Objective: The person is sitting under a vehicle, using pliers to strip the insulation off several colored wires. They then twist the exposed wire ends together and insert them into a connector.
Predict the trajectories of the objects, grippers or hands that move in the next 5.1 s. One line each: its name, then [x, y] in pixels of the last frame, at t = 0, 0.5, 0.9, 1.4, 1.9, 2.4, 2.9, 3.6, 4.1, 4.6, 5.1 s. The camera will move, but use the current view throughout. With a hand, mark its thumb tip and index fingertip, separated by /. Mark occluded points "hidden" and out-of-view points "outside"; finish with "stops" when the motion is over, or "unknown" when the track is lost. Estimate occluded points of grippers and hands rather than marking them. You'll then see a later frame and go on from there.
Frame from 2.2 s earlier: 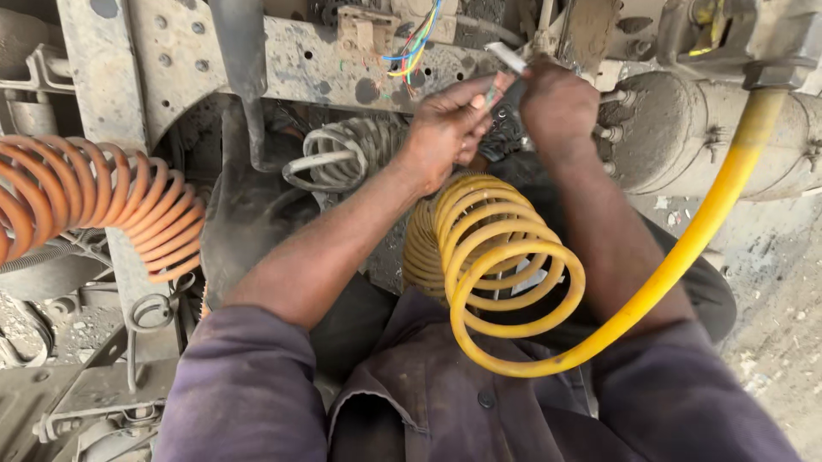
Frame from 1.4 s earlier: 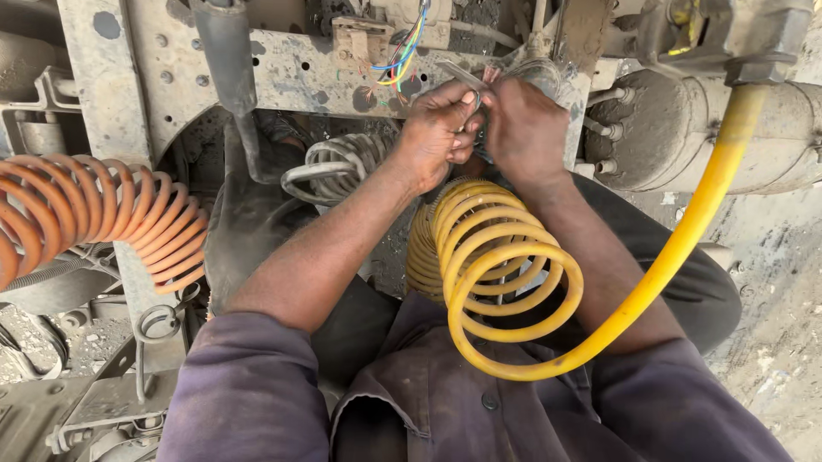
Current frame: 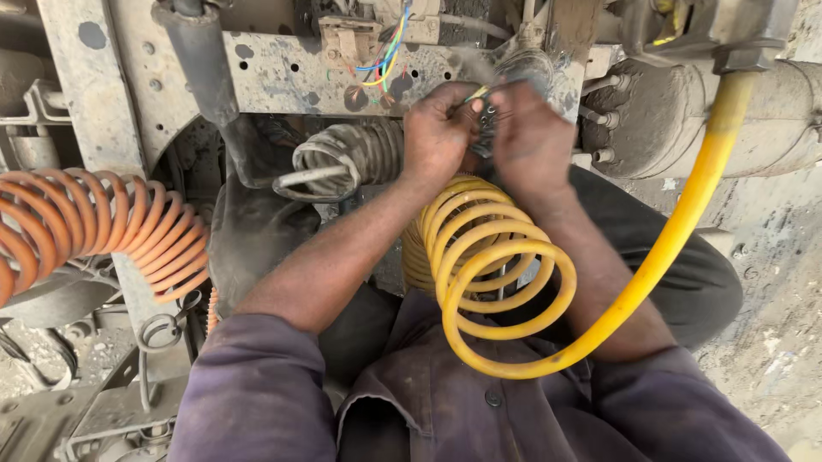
knife with red handle: [488, 74] [478, 88] [484, 82] [544, 107] [486, 82] outside hidden hidden outside outside [486, 41]
grey coiled cable with colored wire ends: [473, 98] [470, 110] [461, 92] [455, 106] [368, 78] [366, 37] [369, 19] [381, 36] [368, 33] [364, 27] [342, 31]
left hand: [476, 104]/[481, 95] [478, 111]/[482, 114] [455, 93]/[457, 103] [453, 94]/[457, 94] [349, 55]/[354, 53] [349, 10]/[356, 4] outside [378, 20]/[386, 26] outside/[373, 8] outside outside
right hand: [523, 84]/[529, 95] [493, 115]/[498, 128] [489, 109]/[497, 116] [527, 127]/[522, 147] [489, 101]/[481, 121] [363, 0]/[378, 7] outside outside outside outside [478, 66]/[482, 69]

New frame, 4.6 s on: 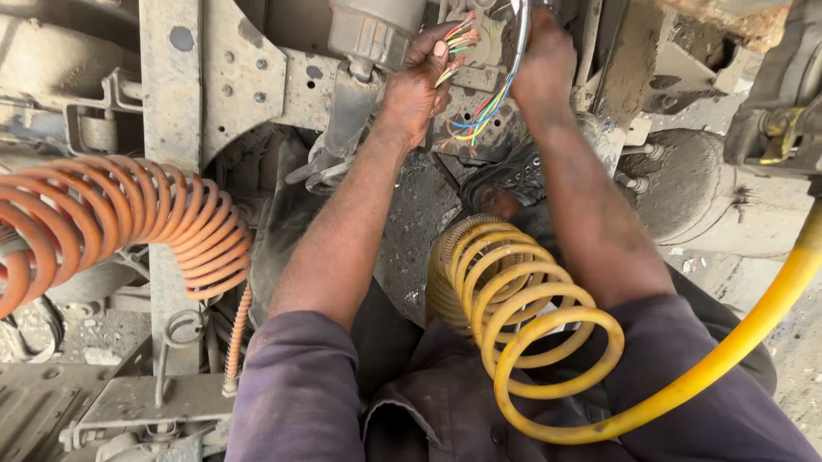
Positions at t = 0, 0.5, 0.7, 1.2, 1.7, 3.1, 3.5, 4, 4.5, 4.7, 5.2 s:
knife with red handle: [524, 8] [560, 108] [676, 225] hidden hidden hidden hidden hidden hidden hidden hidden
grey coiled cable with colored wire ends: [447, 74] [426, 75] [400, 56] [438, 126] [463, 184] [486, 183] [507, 197] [484, 195] [493, 203] [498, 208] [490, 204]
short dark cable with red, green and yellow wires: [459, 36] [442, 36] outside outside hidden hidden hidden hidden hidden hidden hidden
left hand: [444, 44]/[461, 28] [431, 40]/[440, 17] [402, 33]/[399, 17] [437, 91]/[448, 113] [439, 136]/[474, 151] [494, 177]/[489, 169] [483, 237]/[505, 234] [489, 189]/[486, 182] [470, 197]/[461, 194] [474, 222]/[480, 201] [499, 198]/[498, 198]
right hand: [505, 28]/[505, 47] [548, 130]/[549, 132] [708, 208]/[727, 194] outside [511, 229]/[508, 203] [495, 196]/[486, 193] [517, 174]/[507, 181] [491, 197]/[492, 186] [496, 205]/[506, 185] [500, 211]/[509, 191] [493, 207]/[498, 200]

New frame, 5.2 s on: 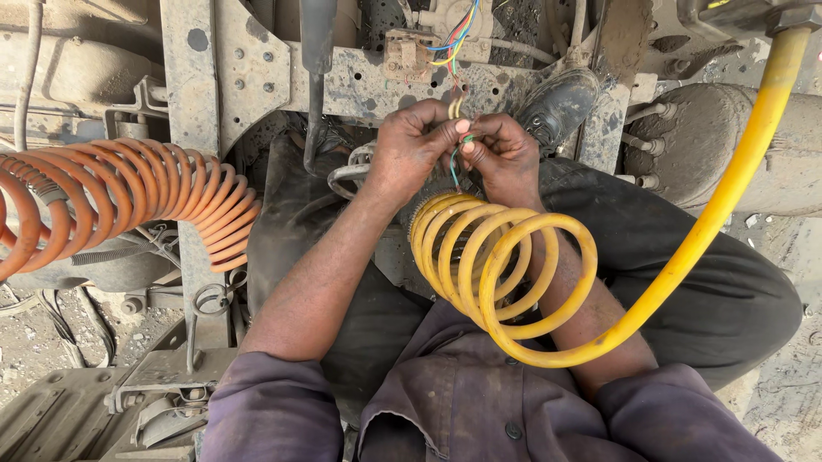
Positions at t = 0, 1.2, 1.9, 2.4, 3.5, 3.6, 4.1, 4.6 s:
grey coiled cable with colored wire ends: [460, 133] [463, 144] [437, 141] [421, 93] [401, 83] [405, 87] [411, 98] [405, 111]
left hand: [464, 121]/[466, 125] [439, 102]/[445, 111] [428, 91]/[426, 109] [400, 29]/[407, 50] [391, 11]/[386, 12] [392, 16]/[383, 17] [415, 26]/[410, 27] [418, 44]/[414, 59]
right hand: [464, 138]/[469, 131] [497, 144]/[470, 133] [434, 137]/[432, 146] [413, 104]/[420, 94] [408, 4]/[410, 3] [405, 24]/[407, 20] [413, 3]/outside [408, 24]/[412, 24]

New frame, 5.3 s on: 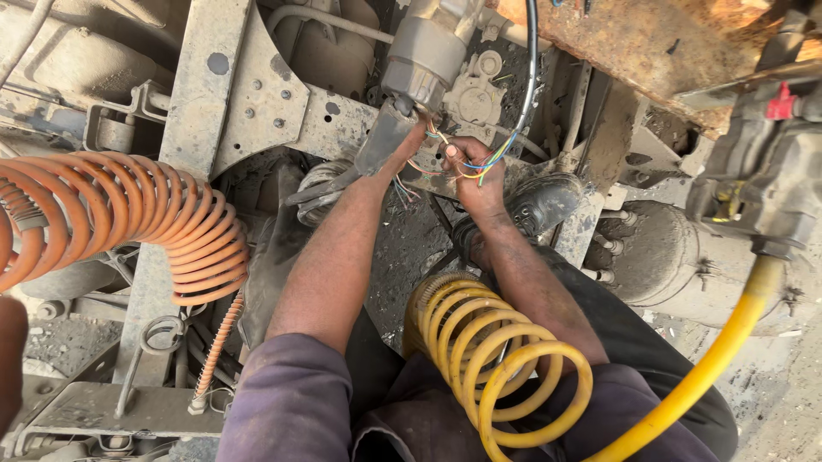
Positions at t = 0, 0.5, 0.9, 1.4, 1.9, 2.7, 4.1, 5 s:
grey coiled cable with colored wire ends: [406, 172] [432, 203] [417, 169] [438, 188] [425, 150] [416, 179] [442, 181] [444, 179]
short dark cable with red, green and yellow wires: [434, 131] [436, 125] [447, 132] [455, 147] [435, 98] [478, 123] [488, 126] [489, 123]
left hand: [432, 118]/[421, 110] [447, 140]/[441, 132] [450, 118]/[444, 130] [437, 144]/[444, 127] [416, 122]/[406, 110] [432, 124]/[431, 120] [481, 141]/[480, 132] [477, 153]/[475, 139]
right hand: [446, 149]/[444, 150] [452, 138]/[448, 141] [451, 154]/[451, 156] [457, 137]/[456, 135] [449, 105]/[447, 80] [472, 121]/[470, 116] [482, 147]/[501, 125] [480, 153]/[493, 126]

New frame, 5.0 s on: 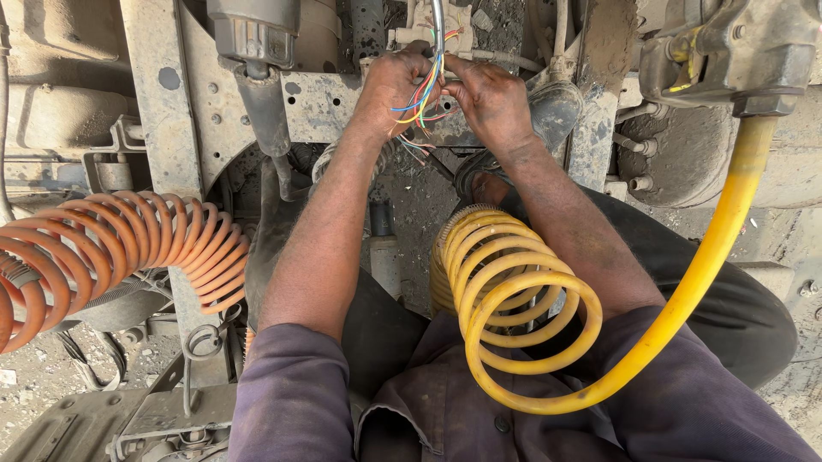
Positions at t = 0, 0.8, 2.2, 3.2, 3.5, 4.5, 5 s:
left hand: [444, 93]/[438, 78] [440, 90]/[436, 79] [445, 85]/[430, 73] [444, 83]/[442, 73] [441, 85]/[441, 76] [444, 73]/[433, 73] [422, 69]/[421, 61]
right hand: [442, 92]/[446, 57] [452, 86]/[447, 77] [448, 87]/[443, 90] [449, 85]/[456, 79] [452, 82]/[444, 86] [439, 75]/[436, 79] [453, 79]/[457, 81]

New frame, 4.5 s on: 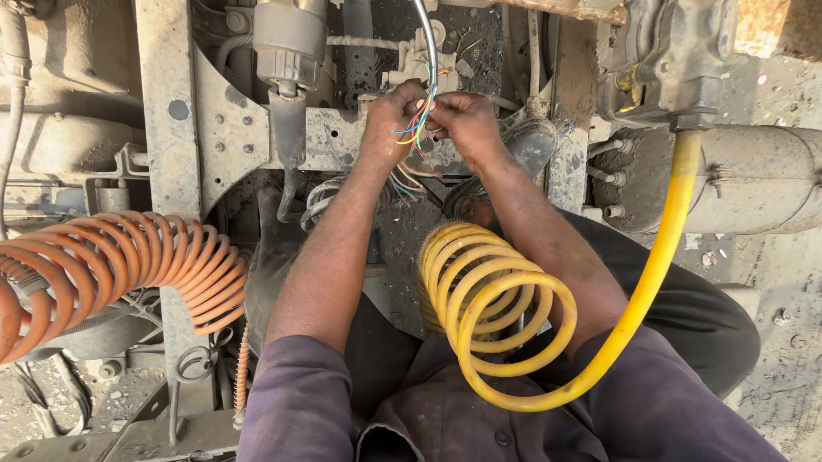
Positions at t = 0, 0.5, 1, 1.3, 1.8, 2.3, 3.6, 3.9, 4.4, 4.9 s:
grey coiled cable with colored wire ends: [411, 164] [407, 158] [405, 158] [416, 150] [419, 150] [424, 153] [429, 153] [429, 153] [427, 150] [418, 143]
short dark cable with red, green and yellow wires: [430, 85] [429, 81] [385, 21] stops
left hand: [434, 102]/[424, 102] [415, 100]/[414, 94] [381, 68]/[389, 82] [410, 107]/[416, 104] [421, 123]/[423, 117] [422, 122]/[423, 114] [436, 114]/[433, 103] [435, 112]/[433, 105] [434, 113]/[429, 92] [424, 107]/[426, 105]
right hand: [429, 105]/[426, 109] [441, 108]/[445, 110] [399, 148]/[392, 139] [415, 129]/[405, 131] [439, 102]/[435, 99] [447, 103]/[443, 100] [444, 106]/[440, 107] [444, 108]/[439, 108] [447, 96]/[445, 97] [432, 97]/[429, 84]

